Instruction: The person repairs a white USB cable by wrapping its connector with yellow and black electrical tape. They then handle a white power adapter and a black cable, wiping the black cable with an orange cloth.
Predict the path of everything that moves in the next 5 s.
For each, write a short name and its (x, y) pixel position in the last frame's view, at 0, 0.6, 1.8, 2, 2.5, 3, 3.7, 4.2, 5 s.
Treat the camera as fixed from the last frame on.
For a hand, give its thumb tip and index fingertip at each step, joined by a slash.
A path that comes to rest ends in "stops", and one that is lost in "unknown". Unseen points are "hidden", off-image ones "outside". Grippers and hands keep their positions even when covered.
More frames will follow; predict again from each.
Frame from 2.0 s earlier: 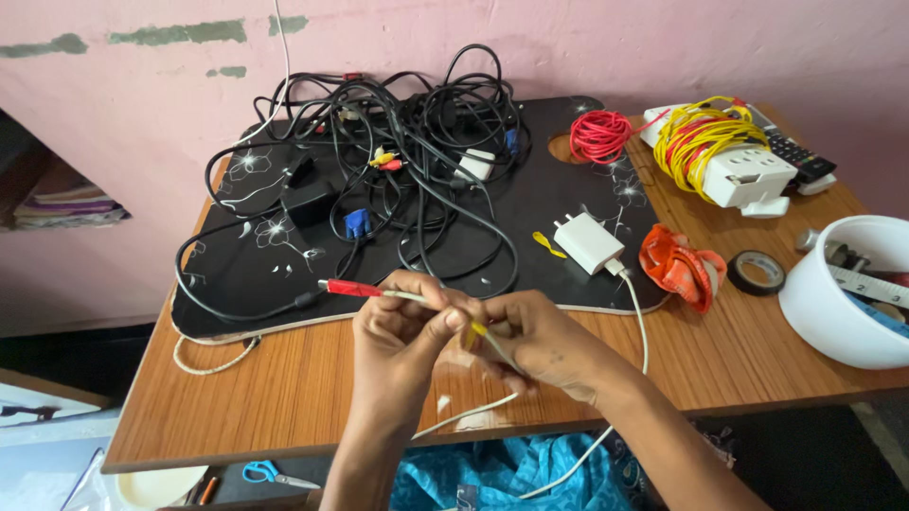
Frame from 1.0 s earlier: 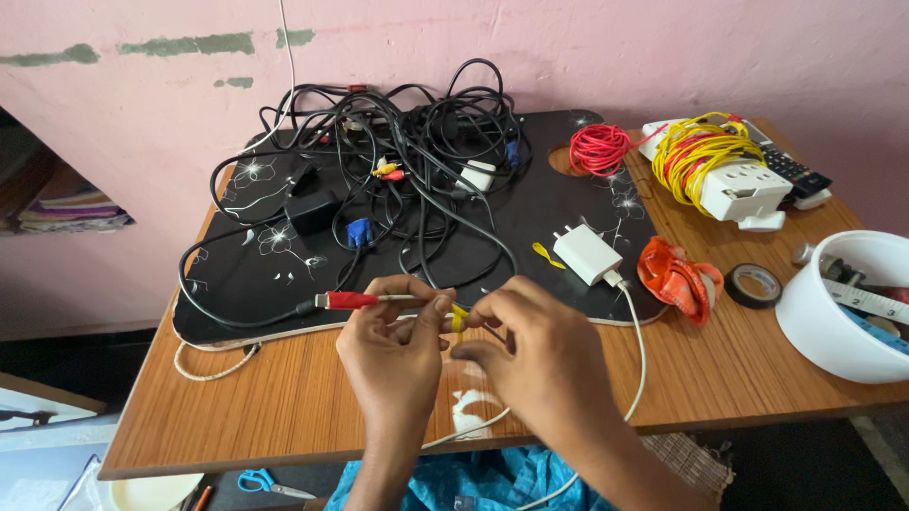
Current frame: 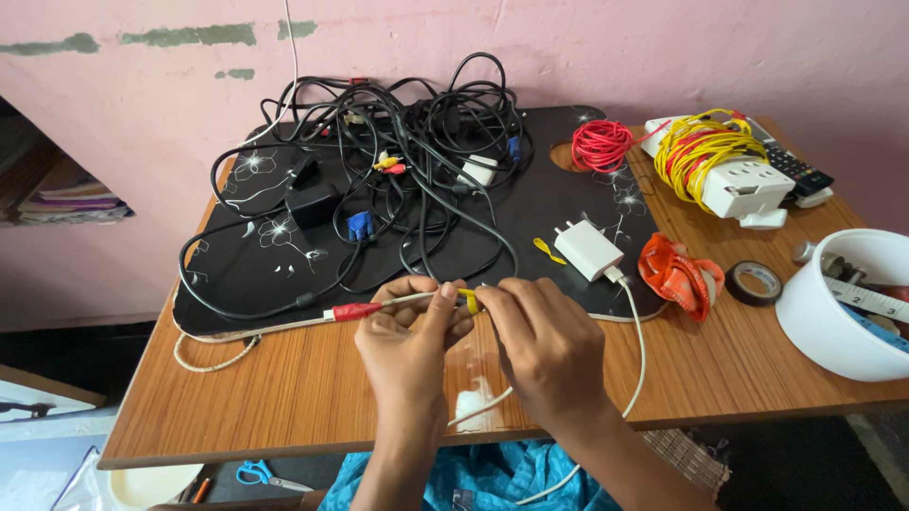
white USB cable with red connector: (490, 405) (477, 397) (507, 394) (494, 393) (500, 384) (504, 393) (517, 385) stops
strip of yellow tape: (470, 301) (447, 296) (510, 291) (624, 216) (559, 251) (498, 287) (494, 287) (453, 304) (573, 260)
strip of yellow tape: hidden hidden hidden hidden (436, 303) (431, 328) hidden hidden hidden
left hand: (446, 286)/(430, 284) (418, 287)/(404, 284) (480, 304)/(478, 303) (424, 304)/(419, 287) (413, 294)/(441, 284) (407, 298)/(460, 275) (473, 315)/(477, 289) (472, 311)/(482, 305) (482, 317)/(490, 307)
right hand: (492, 306)/(484, 286) (467, 312)/(482, 314) (534, 282)/(514, 287) (662, 203)/(661, 209) (541, 269)/(557, 270) (508, 296)/(523, 294) (511, 308)/(504, 307) (510, 306)/(501, 284) (582, 252)/(577, 244)

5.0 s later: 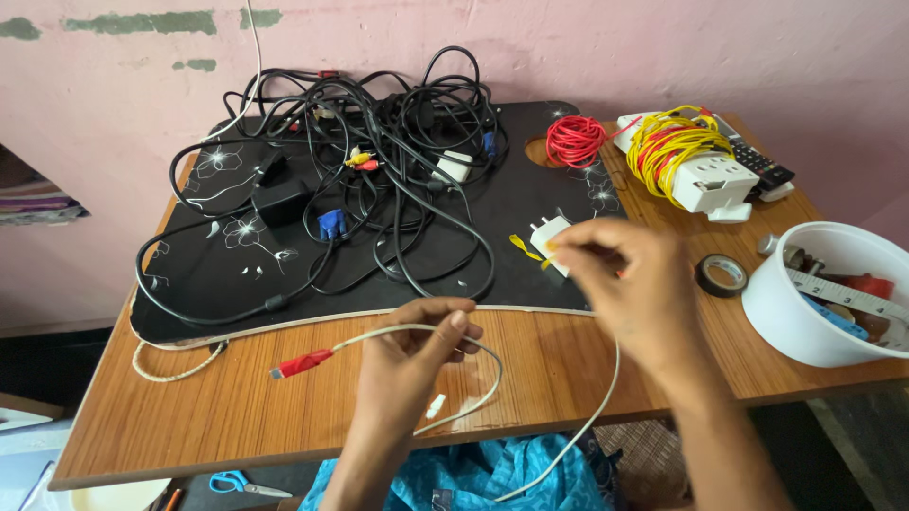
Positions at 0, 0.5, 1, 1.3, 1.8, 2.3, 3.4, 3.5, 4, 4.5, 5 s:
white USB cable with red connector: (494, 387) (485, 392) (476, 378) (476, 378) (475, 367) (472, 395) (464, 400) (463, 404) (465, 414) (476, 416) (465, 424)
strip of yellow tape: (547, 261) (667, 281) (696, 330) (674, 361) stops
left hand: (459, 317)/(467, 307) (440, 308)/(447, 298) (421, 299)/(432, 294) (416, 297)/(429, 293) (418, 294)/(433, 289) (390, 291)/(430, 285) (411, 305)/(422, 306) (409, 306)/(420, 306) (412, 306)/(418, 306) (450, 320)/(453, 316) (445, 321)/(452, 327)
right hand: (558, 250)/(553, 242) (687, 275)/(697, 263) (704, 326)/(692, 311) (705, 380)/(682, 340) (708, 403)/(707, 392) (464, 320)/(464, 292) (463, 333)/(472, 320) (461, 336)/(466, 322) (455, 335)/(463, 315) (466, 318)/(474, 306) (457, 331)/(457, 318)

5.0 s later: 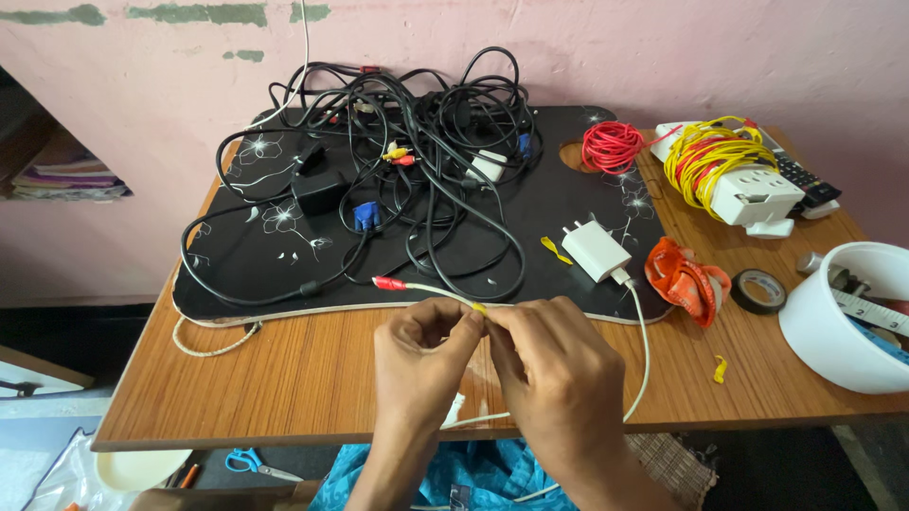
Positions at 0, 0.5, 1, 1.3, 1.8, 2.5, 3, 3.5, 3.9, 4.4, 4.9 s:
white USB cable with red connector: (493, 417) (512, 425) (503, 415) (498, 422) (535, 416) (534, 460) (529, 472) (570, 465) (577, 450) (529, 464) (536, 464)
strip of yellow tape: (479, 308) (482, 313) (484, 310) (489, 306) (485, 305) (468, 299) (481, 327) (452, 303) (438, 296) (489, 323) (483, 328)
left hand: (476, 316)/(482, 322) (474, 317)/(477, 314) (470, 319)/(470, 316) (474, 315)/(474, 309) (469, 311)/(469, 304) (465, 297)/(473, 290) (487, 327)/(490, 324) (445, 312)/(456, 311) (420, 306)/(433, 297) (477, 324)/(481, 321) (464, 309)/(476, 334)
right hand: (491, 325)/(493, 312) (496, 319)/(496, 313) (486, 325)/(502, 297) (501, 317)/(507, 307) (505, 309)/(486, 335) (472, 361)/(479, 385) (444, 392)/(456, 432) (476, 346)/(477, 371) (520, 319)/(529, 318) (481, 338)/(488, 313) (483, 337)/(497, 323)

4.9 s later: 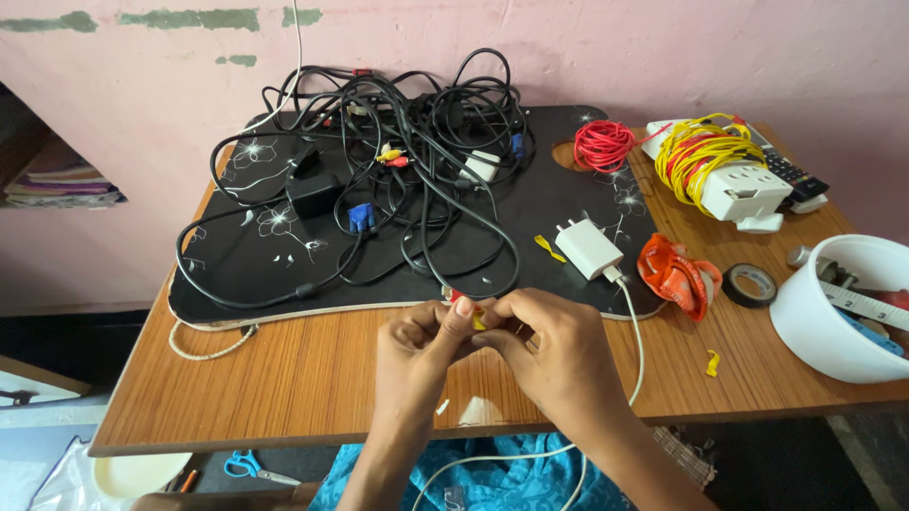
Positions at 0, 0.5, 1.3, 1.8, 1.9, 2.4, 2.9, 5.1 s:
white USB cable with red connector: (533, 456) (544, 454) (568, 422) (550, 452) (548, 453) (568, 444) (557, 433) (504, 415)
strip of yellow tape: (479, 322) (470, 320) (484, 314) (466, 323) (465, 326) (483, 322) (503, 293) hidden
left hand: (460, 305)/(472, 330) (439, 293)/(460, 294) (452, 298)/(470, 305) (432, 291)/(452, 302) (429, 291)/(449, 302) (428, 288)/(452, 300) (419, 289)/(452, 278) (413, 265)/(432, 271)
right hand: (479, 332)/(492, 317) (478, 334)/(489, 326) (502, 311)/(499, 312) (477, 337)/(482, 332) (473, 342)/(478, 336) (492, 332)/(494, 329) (525, 292)/(523, 281) (677, 262)/(668, 253)

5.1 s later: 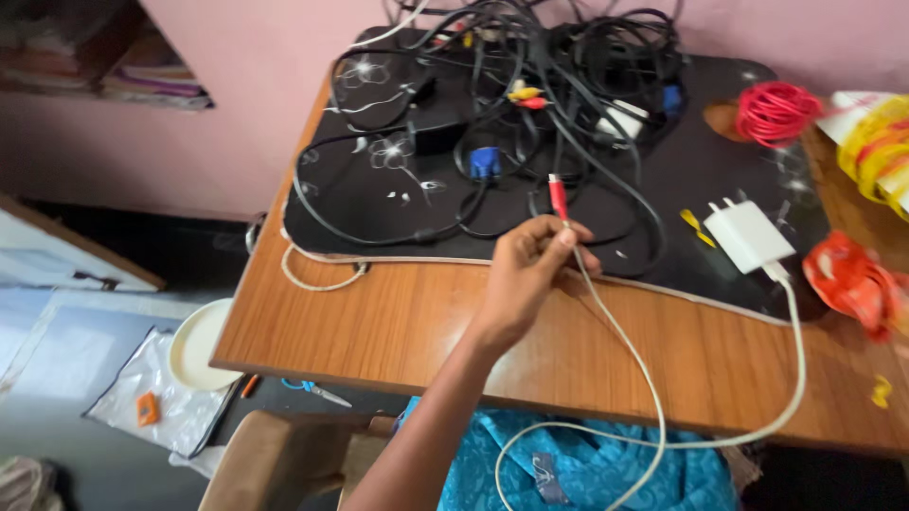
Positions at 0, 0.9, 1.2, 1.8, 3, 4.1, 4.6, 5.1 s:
white USB cable with red connector: (659, 412) (677, 425) (688, 424) (689, 408) (639, 254) (597, 221) (600, 225) (608, 235)
roll of black electrical tape: outside outside outside outside (670, 107) (627, 125) (625, 124) (633, 121)
left hand: (569, 230)/(585, 238) (580, 239)/(589, 236) (586, 241)/(592, 236) (585, 233)/(596, 238) (607, 112)/(618, 109) (609, 127)/(603, 109) (600, 123)/(598, 118) (602, 124)/(597, 120)
right hand: (897, 275)/(879, 262) outside outside outside (685, 131)/(692, 110) (655, 110)/(638, 103) (653, 112)/(639, 105) (656, 111)/(655, 89)

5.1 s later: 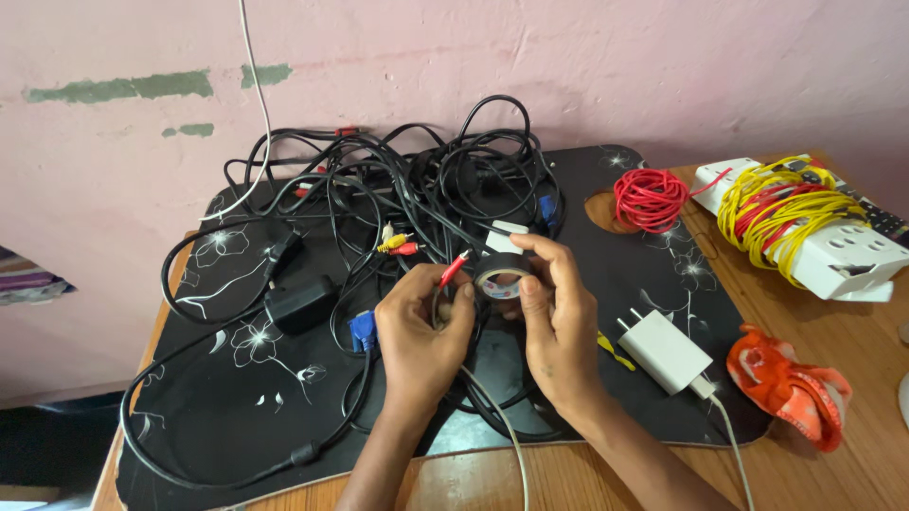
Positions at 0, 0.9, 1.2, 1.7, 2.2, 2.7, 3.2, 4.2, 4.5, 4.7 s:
white USB cable with red connector: (511, 433) (499, 429) (498, 425) (499, 421) (503, 427) (507, 432) (511, 424) (536, 434) (542, 449) (538, 450)
roll of black electrical tape: (503, 278) (525, 299) (538, 295) (523, 300) (512, 324) (520, 330) (529, 341) (551, 310) (535, 329) (535, 331)
left hand: (469, 287)/(462, 285) (447, 268)/(444, 266) (466, 284)/(475, 271) (467, 286)/(469, 286) (450, 280)/(453, 288) (440, 279)/(448, 291) (428, 269)/(466, 270) (470, 297)/(471, 266) (483, 306)/(483, 274) (479, 303)/(478, 270)
right hand: (520, 274)/(515, 243) (524, 293)/(491, 283) (531, 281)/(510, 282) (521, 294)/(502, 289) (514, 314)/(488, 310) (522, 317)/(484, 301) (507, 303)/(509, 319) (516, 311)/(518, 310) (496, 339)/(497, 340) (495, 344)/(493, 349)

